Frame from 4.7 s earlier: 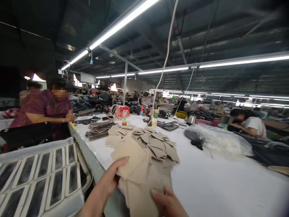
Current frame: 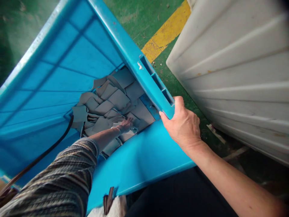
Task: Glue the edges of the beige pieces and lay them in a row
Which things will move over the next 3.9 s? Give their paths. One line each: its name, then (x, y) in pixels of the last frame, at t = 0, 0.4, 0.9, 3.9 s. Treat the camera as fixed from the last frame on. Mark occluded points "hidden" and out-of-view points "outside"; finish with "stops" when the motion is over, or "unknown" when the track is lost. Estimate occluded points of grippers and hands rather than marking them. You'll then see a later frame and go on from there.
bunch of beige pieces: hidden (127, 130) (140, 125) (106, 146)

